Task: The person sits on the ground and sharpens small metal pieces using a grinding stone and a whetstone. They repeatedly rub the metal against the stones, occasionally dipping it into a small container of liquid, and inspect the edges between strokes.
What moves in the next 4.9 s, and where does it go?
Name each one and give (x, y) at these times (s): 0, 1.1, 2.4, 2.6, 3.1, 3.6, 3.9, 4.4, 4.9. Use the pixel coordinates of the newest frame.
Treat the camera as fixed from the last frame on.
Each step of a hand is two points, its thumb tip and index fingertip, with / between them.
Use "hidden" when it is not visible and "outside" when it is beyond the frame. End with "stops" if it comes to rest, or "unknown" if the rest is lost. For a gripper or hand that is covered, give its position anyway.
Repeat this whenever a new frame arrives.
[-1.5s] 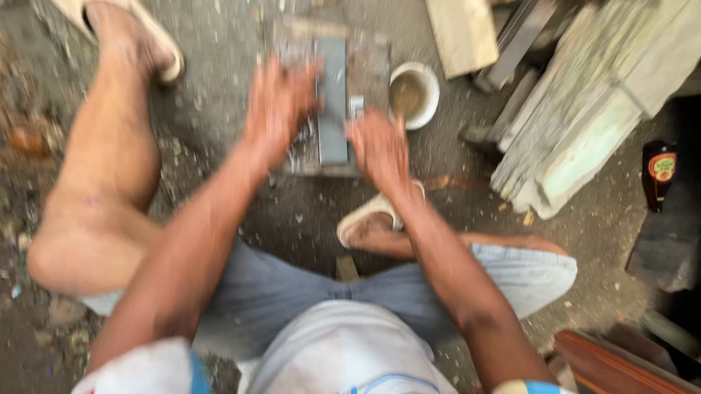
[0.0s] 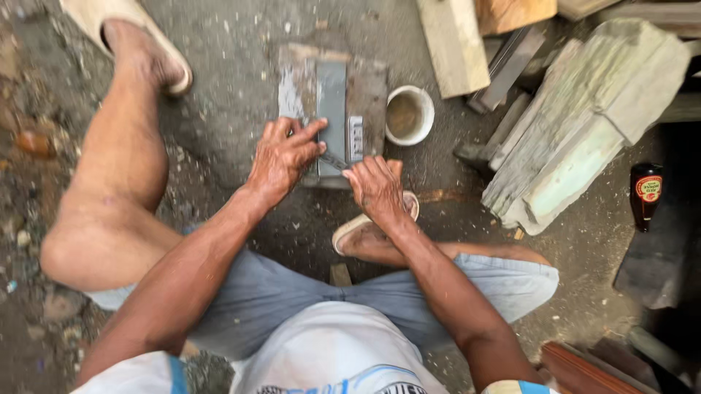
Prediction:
notched flat metal blade: (332, 160) (332, 152) (335, 74) (338, 147) (338, 104) (339, 92) (344, 93) (355, 148) (353, 153)
left hand: (317, 145)/(323, 136) (320, 136)/(325, 126) (310, 102)/(322, 90) (321, 128)/(330, 120) (310, 101)/(319, 65) (314, 95)/(320, 57) (324, 135)/(330, 104) (334, 134)/(344, 128) (343, 133)/(347, 130)
right hand: (349, 165)/(359, 168) (348, 150)/(356, 149) (354, 105)/(367, 112) (355, 144)/(367, 146) (350, 130)/(360, 132) (358, 123)/(363, 121) (361, 122)/(370, 129) (371, 162)/(369, 153) (376, 158)/(386, 161)

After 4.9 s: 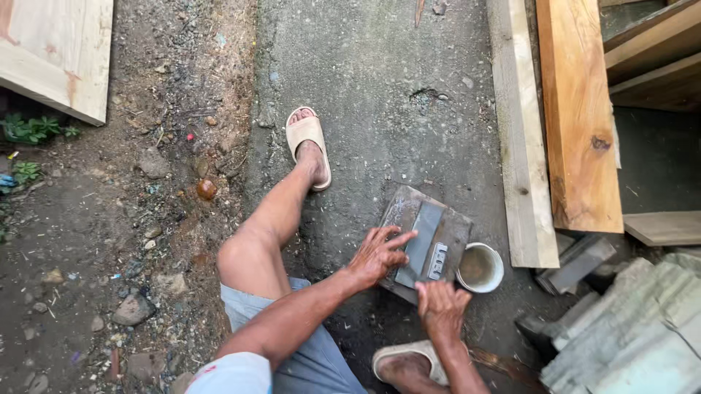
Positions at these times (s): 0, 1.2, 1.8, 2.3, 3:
notched flat metal blade: (407, 276) (414, 252) (403, 289) (397, 266) (409, 244)
left hand: (405, 257)/(408, 257) (396, 256)/(406, 237) (397, 269)/(399, 267) (383, 256)/(392, 230) (392, 247)/(400, 231)
right hand: (425, 286)/(433, 292) (423, 279)/(428, 286) (410, 291)/(418, 296) (402, 288)/(404, 285) (425, 254)/(417, 263)

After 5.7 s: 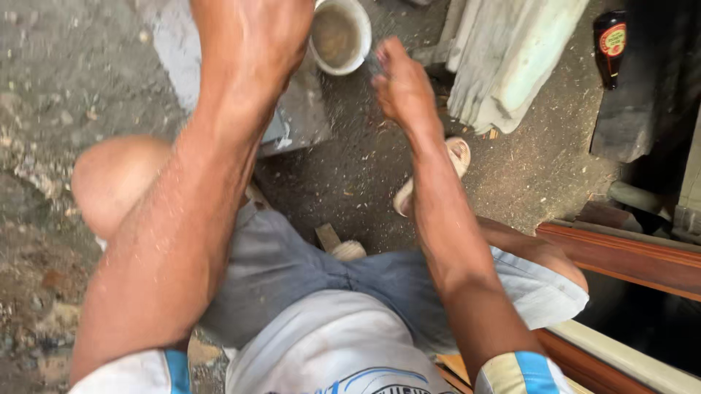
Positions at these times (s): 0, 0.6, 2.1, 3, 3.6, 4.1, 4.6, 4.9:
notched flat metal blade: (375, 68) hidden (467, 77) (428, 122) (433, 99) (451, 83) (430, 122) (453, 85)
left hand: outside/(267, 2) outside (561, 27)/(577, 7) (457, 110)/(453, 29) (454, 85)/(449, 32) (463, 80)/(446, 7) (460, 114)/(457, 42) (455, 94)/(443, 83)
right hand: (376, 69)/(375, 72) (334, 51)/(336, 43) (488, 108)/(498, 105) (460, 133)/(456, 138) (468, 113)/(495, 113) (491, 121)/(488, 121) (455, 142)/(458, 154) (478, 117)/(509, 121)

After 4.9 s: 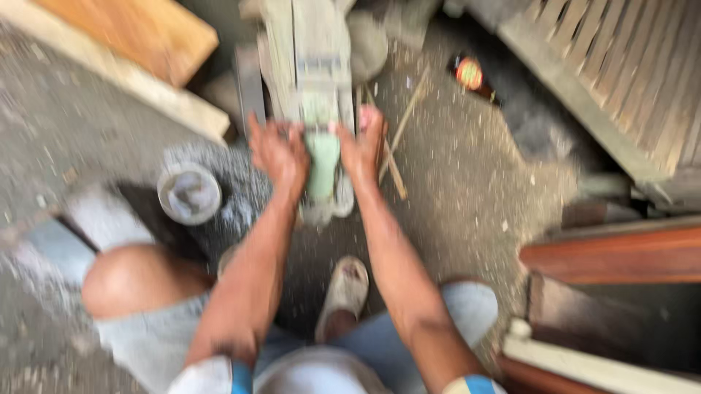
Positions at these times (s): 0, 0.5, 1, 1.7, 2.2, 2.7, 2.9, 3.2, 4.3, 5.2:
notched flat metal blade: (319, 128) (315, 160) (327, 183) (334, 147) (334, 160) (323, 141) (324, 140) (330, 131) (343, 179) (318, 116)
left hand: (296, 141)/(284, 140) (299, 148)/(291, 148) (314, 166)/(279, 140) (321, 136)/(277, 97) (325, 136)/(281, 97) (300, 143)/(296, 149) (306, 150)/(300, 157) (312, 145)/(302, 151) (325, 173)/(329, 159) (306, 137)/(296, 132)
right hand: (332, 143)/(358, 130) (332, 150)/(355, 135) (337, 163)/(342, 156) (338, 154)/(345, 155) (350, 144)/(355, 150) (337, 145)/(363, 135) (337, 150)/(361, 140) (347, 147)/(368, 136) (367, 160)/(358, 178) (334, 129)/(330, 131)

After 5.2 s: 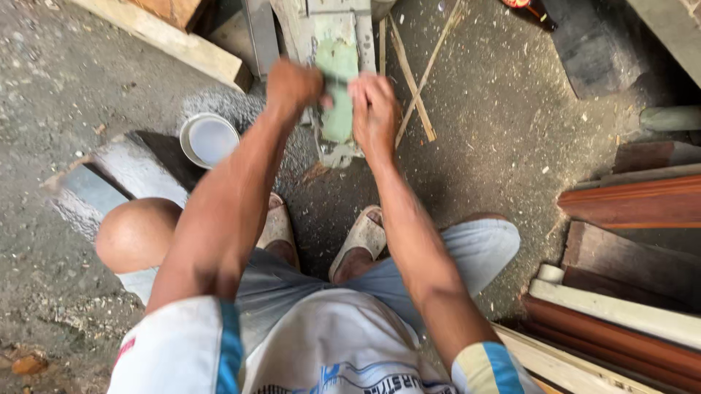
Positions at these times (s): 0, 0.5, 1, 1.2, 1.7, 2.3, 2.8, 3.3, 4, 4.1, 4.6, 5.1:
notched flat metal blade: (336, 81) (330, 72) (339, 135) (327, 60) (349, 73) (376, 171) (375, 96) (394, 72) (401, 55) (400, 58) (395, 53) (392, 57)
left hand: (326, 105)/(316, 100) (317, 97)/(310, 92) (332, 82)/(324, 86) (338, 94)/(326, 92) (337, 84)/(332, 92) (353, 116)/(347, 118) (370, 102)/(368, 109) (360, 59)/(360, 72) (362, 39)/(378, 56) (362, 40)/(373, 57) (360, 39)/(370, 51) (358, 42)/(371, 62)
right hand: (352, 97)/(347, 98) (353, 80)/(348, 85) (351, 122)/(349, 127) (353, 100)/(350, 97) (360, 89)/(357, 86) (382, 157)/(381, 160) (394, 112)/(393, 111) (404, 64)/(401, 56) (406, 55)/(402, 50) (407, 54)/(403, 48) (407, 61)/(403, 57) (404, 60)/(400, 50)

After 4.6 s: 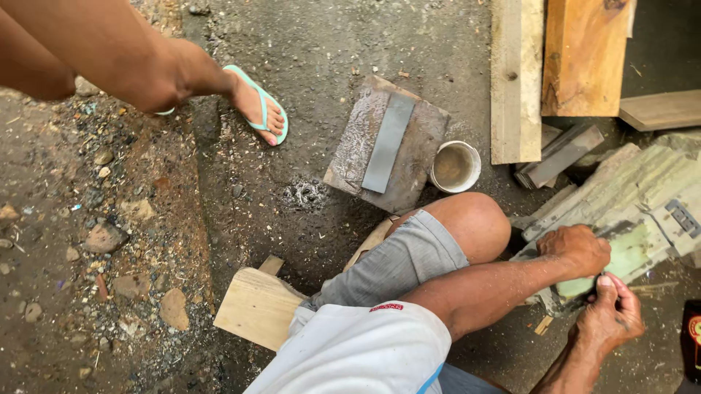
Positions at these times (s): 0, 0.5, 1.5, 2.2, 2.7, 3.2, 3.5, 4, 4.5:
notched flat metal blade: (600, 275) (598, 275) (582, 279) (562, 277) (520, 281) (498, 288) (521, 288) (505, 277) (599, 250)
left hand: (602, 247)/(584, 252) (599, 246)/(579, 257) (581, 249)/(567, 268) (544, 265)/(529, 263) (516, 254)/(505, 265) (532, 252)/(518, 261) (522, 258)/(512, 265) (517, 237)/(509, 231) (582, 230)/(569, 238)
right hand: (596, 285)/(598, 281) (601, 285)/(607, 279) (589, 284)/(595, 279) (566, 300)/(554, 294) (546, 312)/(541, 304) (527, 297)/(522, 293) (550, 308)/(547, 300) (570, 302)/(567, 292) (582, 290)/(579, 285)

